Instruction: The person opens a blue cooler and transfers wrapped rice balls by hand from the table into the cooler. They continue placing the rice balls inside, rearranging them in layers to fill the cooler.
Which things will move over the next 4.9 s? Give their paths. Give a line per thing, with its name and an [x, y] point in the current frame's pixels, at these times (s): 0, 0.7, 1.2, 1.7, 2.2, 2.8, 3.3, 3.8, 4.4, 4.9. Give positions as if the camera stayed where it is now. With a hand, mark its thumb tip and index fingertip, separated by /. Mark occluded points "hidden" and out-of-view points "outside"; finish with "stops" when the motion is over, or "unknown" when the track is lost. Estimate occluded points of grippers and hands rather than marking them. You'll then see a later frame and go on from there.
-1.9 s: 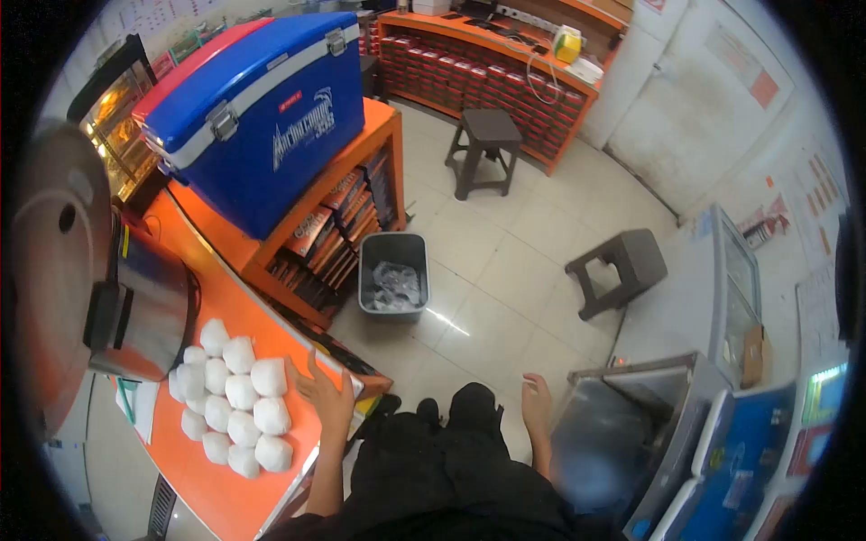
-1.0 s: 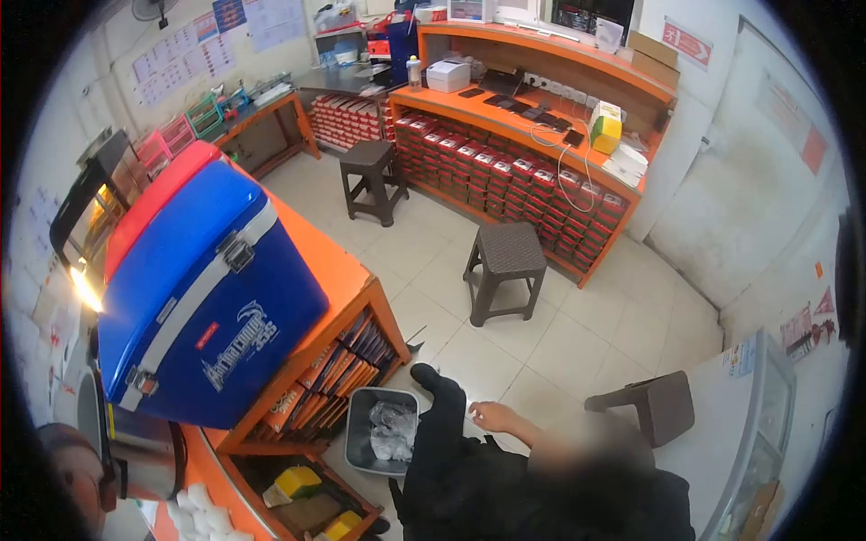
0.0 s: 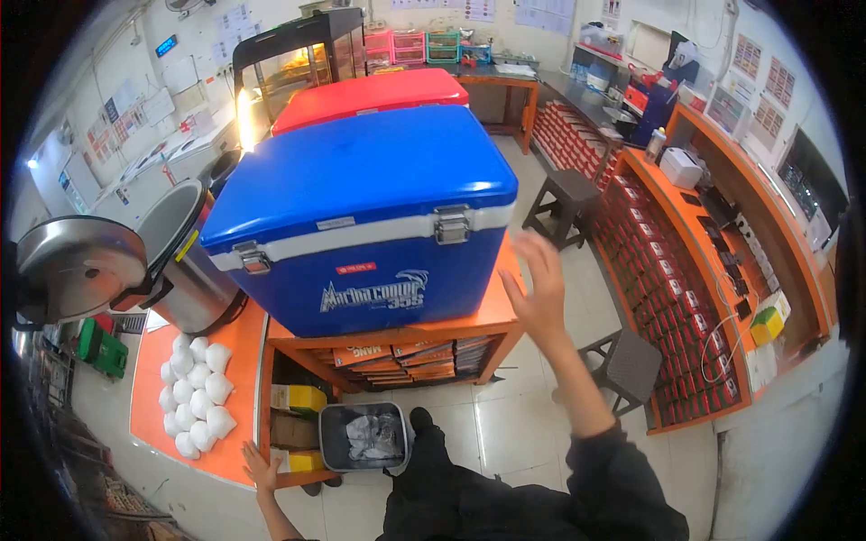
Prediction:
blue cooler with hinged lid: [363, 169] [319, 87] [352, 79] [355, 93] [352, 108] stops
wrapped rice ball: hidden [368, 219] [368, 219] [368, 219] [368, 219] [373, 214] [424, 213] [273, 202] [298, 337] hidden
wrapped rice ball: hidden [431, 225] [431, 225] [431, 225] [431, 225] [431, 225] hidden hidden [438, 231] [243, 182]
left hand: [282, 458]/[248, 439] [280, 288]/[279, 279] [288, 221]/[290, 227] [287, 227]/[291, 234] [293, 233]/[294, 229] [290, 243]/[292, 240] [290, 243]/[292, 238] [230, 208]/[240, 232] [262, 340]/[285, 340] [219, 310]/[212, 300]
right hand: [504, 269]/[512, 245] [437, 31]/[422, 16] outside [393, 9]/outside [385, 218]/[387, 209] [370, 210]/[384, 211] [421, 210]/[436, 199] [299, 149]/[301, 154] [435, 223]/[428, 226] [253, 166]/[246, 170]

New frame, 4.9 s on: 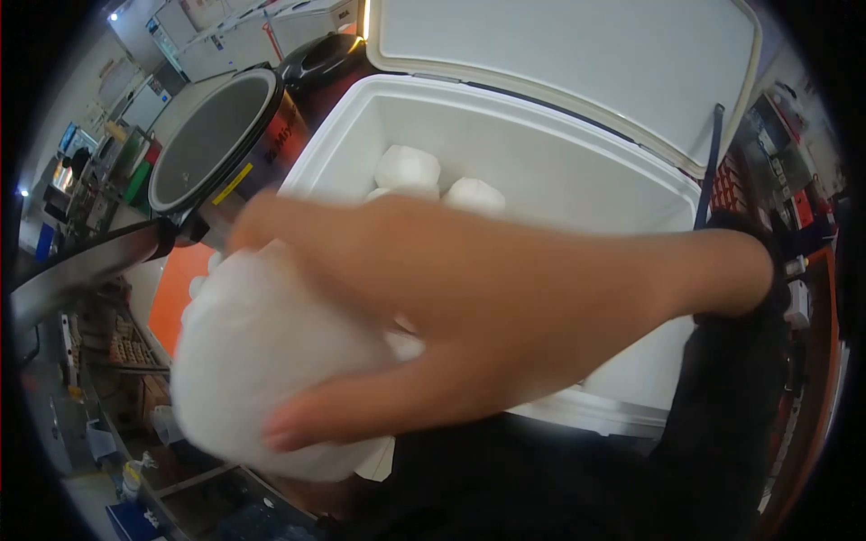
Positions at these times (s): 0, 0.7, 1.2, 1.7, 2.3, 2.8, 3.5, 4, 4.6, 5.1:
wrapped rice ball: [284, 365] [271, 388] hidden hidden hidden hidden [265, 278] [265, 278] [265, 278] hidden
wrapped rice ball: [537, 262] [537, 262] [536, 254] [561, 203] [450, 287] [217, 400] [286, 318] [276, 318] stops
wrapped rice ball: [569, 314] [569, 314] [569, 314] [569, 314] [569, 314] [569, 314] [575, 304] [425, 185] [208, 335] hidden
left hand: [260, 481]/[243, 410] [257, 399]/[265, 383] [283, 275]/[287, 273] [287, 272]/[279, 277] [229, 367]/[201, 338] [221, 420]/[221, 394] [282, 311]/[276, 319] [235, 332]/[193, 310] [216, 346]/[213, 343] [307, 272]/[296, 267]
right hand: [315, 417]/[297, 282] [542, 258]/[546, 263] [525, 249]/[543, 259] [566, 210]/[565, 207] [514, 356]/[448, 267] [575, 273]/[573, 264] [572, 319]/[570, 281] [440, 246]/[425, 132] [433, 192]/[403, 157] [571, 269]/[574, 258]

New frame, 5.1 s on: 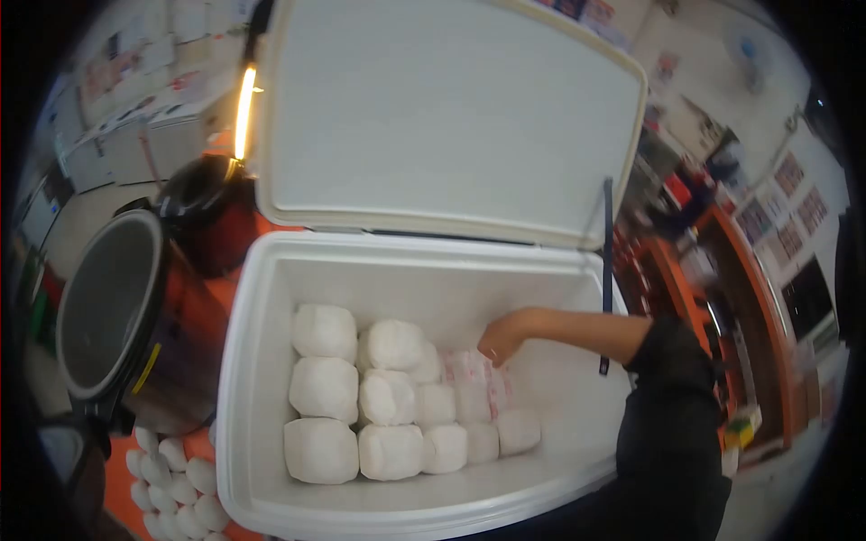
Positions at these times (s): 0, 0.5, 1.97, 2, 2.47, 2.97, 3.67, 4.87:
wrapped rice ball: [518, 430] [520, 435] [544, 402] [539, 409] [309, 517] outside [201, 444] hidden
left hand: [247, 439]/[231, 434] [256, 419]/[236, 413] [237, 438]/[222, 436] [238, 438]/[223, 435] outside outside [187, 437]/[169, 442] [288, 463]/[262, 459]
right hand: [499, 366]/[496, 354] [520, 430]/[507, 424] [553, 407]/[482, 351] [550, 412]/[475, 354] outside/[275, 457] outside [470, 297]/[461, 248] [480, 365]/[477, 357]

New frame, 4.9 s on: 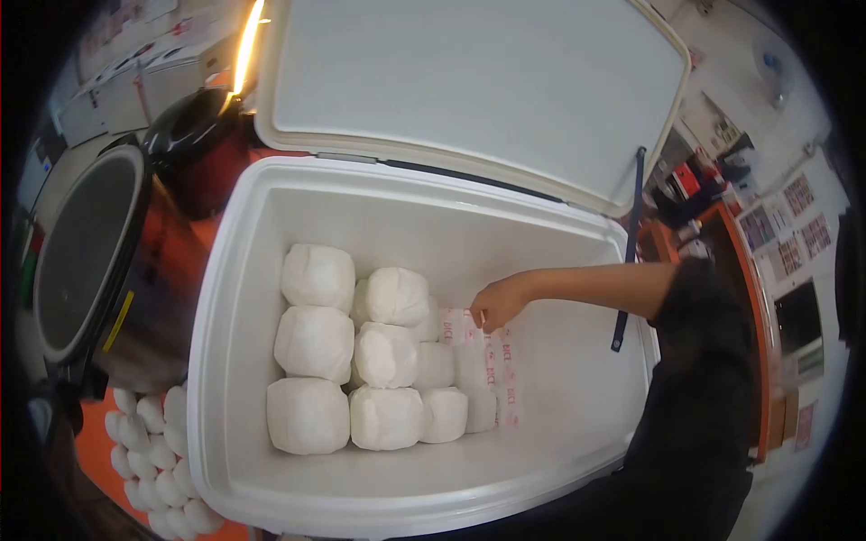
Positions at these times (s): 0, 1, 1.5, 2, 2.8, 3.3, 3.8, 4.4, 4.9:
wrapped rice ball: [471, 368] hidden hidden [561, 385] [223, 539] [218, 443] stops
wrapped rice ball: [480, 410] [493, 410] [528, 421] [622, 442] outside [394, 339] [324, 356] [168, 385] [209, 351]
left hand: [273, 430]/[244, 426] [273, 479]/[254, 476] [285, 508]/[276, 499] outside outside [200, 456]/[199, 454] [160, 492]/[135, 469] [154, 396]/[164, 384] [223, 353]/[221, 358]
right hand: [490, 330]/[486, 321] [516, 410]/[477, 387] [503, 424]/[474, 385] [600, 443]/[537, 378] outside [354, 359]/[353, 273] [249, 384]/[277, 265] [439, 363]/[386, 284] [485, 391]/[473, 374]

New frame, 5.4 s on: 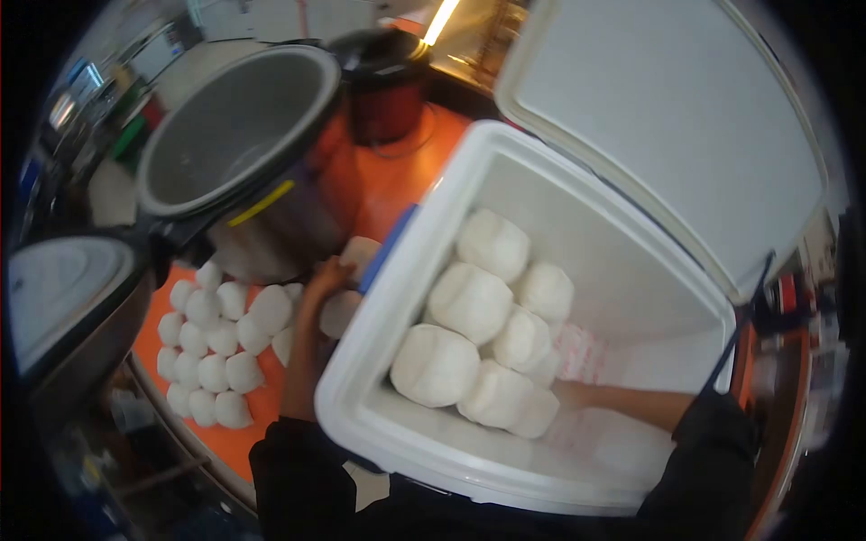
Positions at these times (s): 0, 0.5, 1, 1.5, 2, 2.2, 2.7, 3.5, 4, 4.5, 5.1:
wrapped rice ball: [582, 424] [667, 442] [287, 476] [270, 386] [274, 384] stops
wrapped rice ball: [534, 411] [534, 411] [534, 411] [534, 411] [534, 411] [534, 411] [535, 410] outside [271, 490] [258, 407] hidden
left hand: [353, 263]/[339, 260] [376, 490]/[336, 446] [291, 493]/[270, 467] [283, 375]/[288, 375] [290, 379]/[283, 381] [292, 381]/[283, 383] [284, 402]/[271, 395] outside [257, 497]/[251, 482] [249, 406]/[248, 424] [252, 430]/[241, 438]
right hand: [540, 421]/[531, 384] [670, 472]/[658, 405] [619, 506]/[592, 431] [584, 366]/[577, 352] [540, 361]/[535, 354] [532, 370]/[531, 368] [531, 403]/[523, 396] outside/[576, 474] outside/[513, 477] [586, 368]/[584, 358] [536, 361]/[528, 362]

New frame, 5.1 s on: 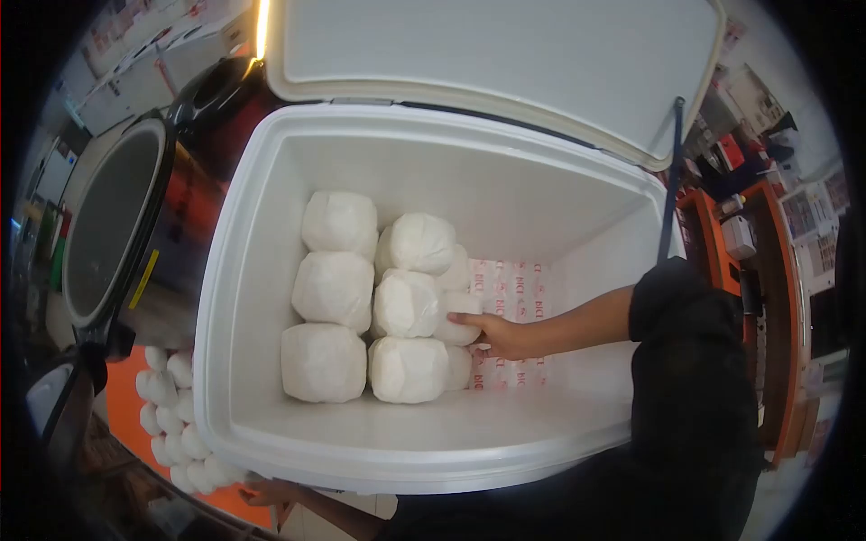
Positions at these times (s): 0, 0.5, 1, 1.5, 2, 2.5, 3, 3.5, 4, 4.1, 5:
wrapped rice ball: [459, 319] [463, 318] [469, 477] [244, 539] [244, 489] [249, 494] [247, 496] stops
wrapped rice ball: [457, 367] [457, 367] [457, 367] [457, 367] [457, 367] [457, 365] [476, 449] outside [248, 474] [227, 444] hidden
wrapped rice ball: [456, 268] [456, 268] [456, 268] [456, 268] [456, 268] [456, 268] hidden hidden hidden hidden [558, 234]
left hand: [237, 478]/[236, 490] [234, 470]/[222, 476] outside/[213, 529] outside [252, 485]/[251, 503] [234, 515]/[228, 518] outside/[154, 380] outside/[226, 534] [244, 476]/[239, 475] [227, 444]/[216, 449] [206, 435]/[176, 434]
right hand: [449, 317]/[452, 319] [451, 318]/[459, 309] outside/[400, 428] outside/[223, 400] [497, 301]/[499, 291] [450, 376]/[453, 356] [547, 475]/[462, 390] [468, 274]/[470, 275] [451, 256]/[444, 260] [451, 257]/[449, 260] [568, 264]/[574, 182]

